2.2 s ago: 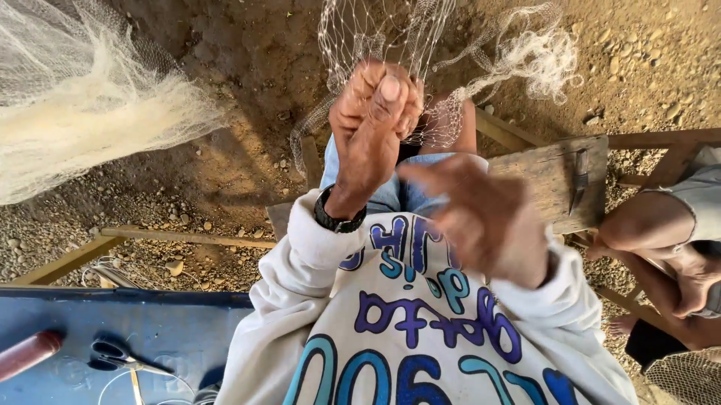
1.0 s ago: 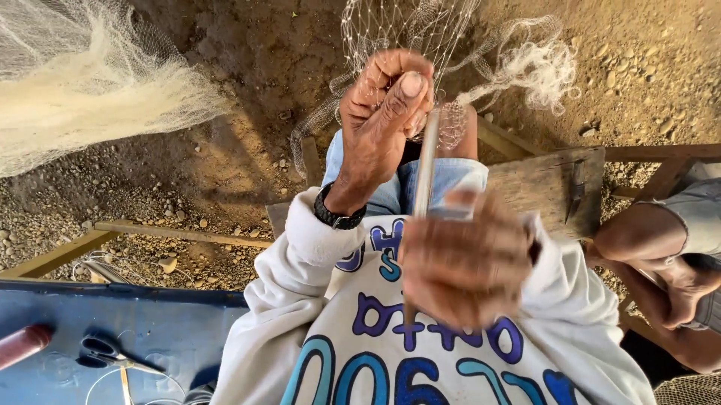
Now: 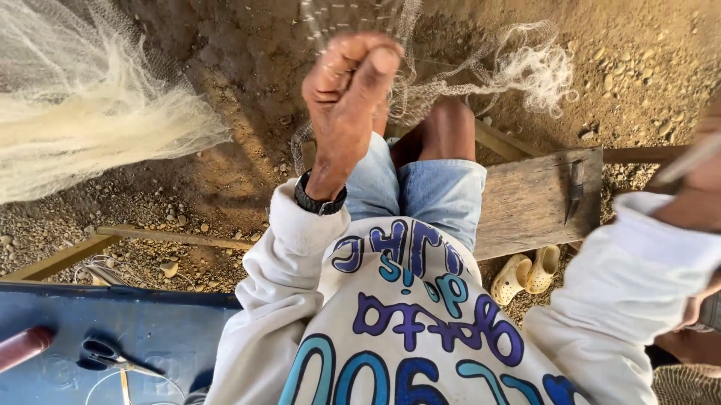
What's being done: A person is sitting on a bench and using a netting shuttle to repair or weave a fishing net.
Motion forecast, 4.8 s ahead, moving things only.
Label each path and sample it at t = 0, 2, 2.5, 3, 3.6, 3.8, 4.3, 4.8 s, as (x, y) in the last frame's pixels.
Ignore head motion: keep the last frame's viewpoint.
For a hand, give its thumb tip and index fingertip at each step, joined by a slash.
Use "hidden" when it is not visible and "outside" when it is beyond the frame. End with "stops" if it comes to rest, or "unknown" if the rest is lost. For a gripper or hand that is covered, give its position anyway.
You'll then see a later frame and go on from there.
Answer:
netting shuttle: (696, 155) (428, 144) (565, 161) (672, 174) (647, 166) (643, 164) (637, 163) (630, 160)
white fishing net section: (363, 32) (357, 39) (380, 42) (394, 36) (382, 29) (379, 29) (379, 30) (372, 27)
left hand: (386, 60)/(392, 58) (367, 79)/(373, 66) (391, 79)/(403, 67) (398, 71)/(405, 56) (366, 60)/(382, 43) (360, 59)/(379, 49) (359, 62)/(378, 48) (358, 62)/(373, 42)
right hand: (709, 59)/outside (428, 212)/(414, 222) unknown

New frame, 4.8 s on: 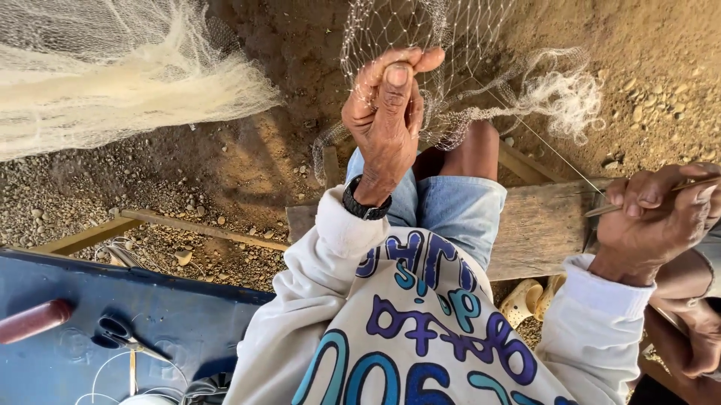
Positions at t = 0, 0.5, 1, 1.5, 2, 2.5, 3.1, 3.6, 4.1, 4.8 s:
netting shuttle: (659, 194) (658, 193) (658, 194) (657, 194) (547, 209) (437, 227) (399, 248) (326, 257) (384, 192) (474, 90)
white fishing net section: (417, 45) (420, 45) (424, 44) (431, 40) (431, 48) (423, 70) (412, 76) (425, 78) (419, 64) (436, 61)
left hand: (399, 76)/(415, 58) (402, 75)/(421, 55) (397, 76)/(418, 62) (404, 67)/(420, 75) (436, 85)/(446, 68) (442, 105)/(449, 99) (428, 114)/(443, 112) (451, 113)/(450, 110) (445, 98)/(445, 96) (456, 102)/(457, 94)
right hand: (692, 197)/(686, 173) (689, 189)/(683, 174) (686, 192)/(684, 175) (681, 196)/(673, 183) (553, 229)/(539, 214) (442, 232)/(427, 228) (405, 258)/(387, 259) (335, 265)/(321, 277) (574, 67)/(558, 55) (493, 89)/(494, 79)

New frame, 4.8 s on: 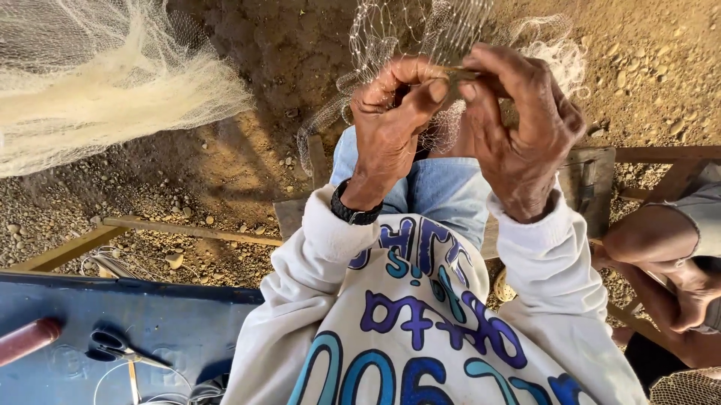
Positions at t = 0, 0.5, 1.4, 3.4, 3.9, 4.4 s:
netting shuttle: (460, 74) (561, 76) hidden (460, 213) (401, 256) hidden
white fishing net section: (417, 45) (415, 44) (419, 44) (418, 60) (429, 62) (415, 49)
left hand: (442, 90)/(442, 79) (448, 81)/(444, 72) (450, 73)/(454, 71) (419, 93)/(421, 86) (459, 100)/(461, 88) (445, 84)/(443, 84)
right hand: (480, 72)/(481, 60) (540, 121)/(537, 122) (400, 280)/(398, 267) (463, 222)/(459, 203) (408, 264)/(388, 242) (678, 30)/(701, 1)

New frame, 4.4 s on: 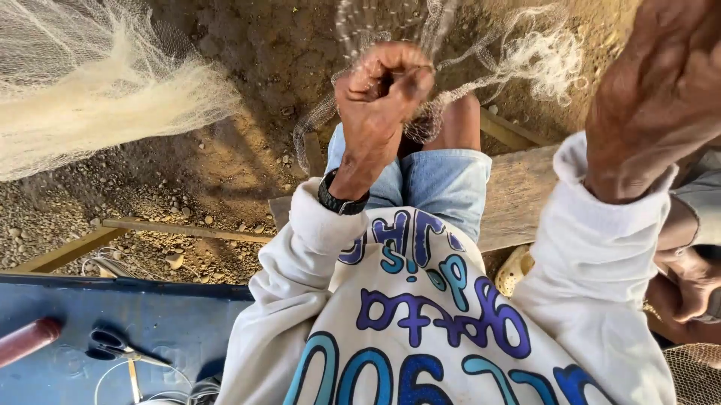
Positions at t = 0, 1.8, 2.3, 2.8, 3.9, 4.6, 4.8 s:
netting shuttle: hidden hidden (521, 140) hidden (480, 132) (465, 126) (463, 134)
white fishing net section: (397, 36) (440, 50) (410, 25) (413, 30) (415, 39) (410, 47) (413, 49)
left hand: (428, 70)/(427, 71) (462, 75)/(445, 71) (422, 59)/(434, 46) (431, 65)/(447, 55) (428, 62)/(445, 62) (432, 82)/(446, 74) (438, 84)/(454, 76)
right hand: (660, 5)/outside (540, 277)/(499, 229) (555, 125)/(545, 113) (647, 232)/(581, 157) (450, 127)/(450, 132) (466, 132)/(465, 133) (463, 112)/(466, 120)

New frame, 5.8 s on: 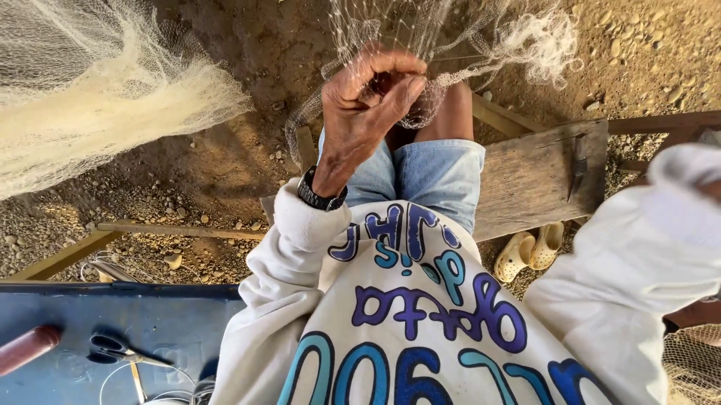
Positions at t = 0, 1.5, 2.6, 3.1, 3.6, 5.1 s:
netting shuttle: hidden hidden (531, 61) (624, 97) hidden (418, 181)
white fishing net section: (389, 40) (372, 40) (378, 59) (344, 40) (396, 50) (382, 41)
left hand: (419, 81)/(419, 65) (395, 78)/(410, 62) (407, 97)/(406, 100) (366, 79)/(371, 64) (437, 113)/(426, 96) (395, 80)/(408, 90)
right hand: (633, 179)/(664, 224) (670, 158)/(611, 162) outside/(631, 7) (612, 58)/(607, 92) (383, 292)/(383, 228) (427, 237)/(473, 251)

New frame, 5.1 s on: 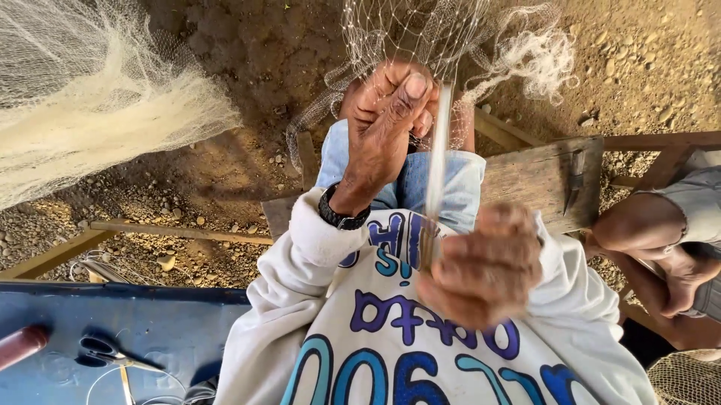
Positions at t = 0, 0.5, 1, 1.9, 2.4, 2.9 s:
netting shuttle: (435, 186) hidden hidden hidden hidden (412, 77)
white fishing net section: (408, 47) (408, 43) (353, 30) (354, 40) (372, 41) (360, 43)
left hand: (420, 86)/(429, 96) (436, 87)/(441, 66) (379, 63)/(386, 53) (378, 81)/(389, 69) (407, 87)/(405, 73) (395, 85)/(396, 75)

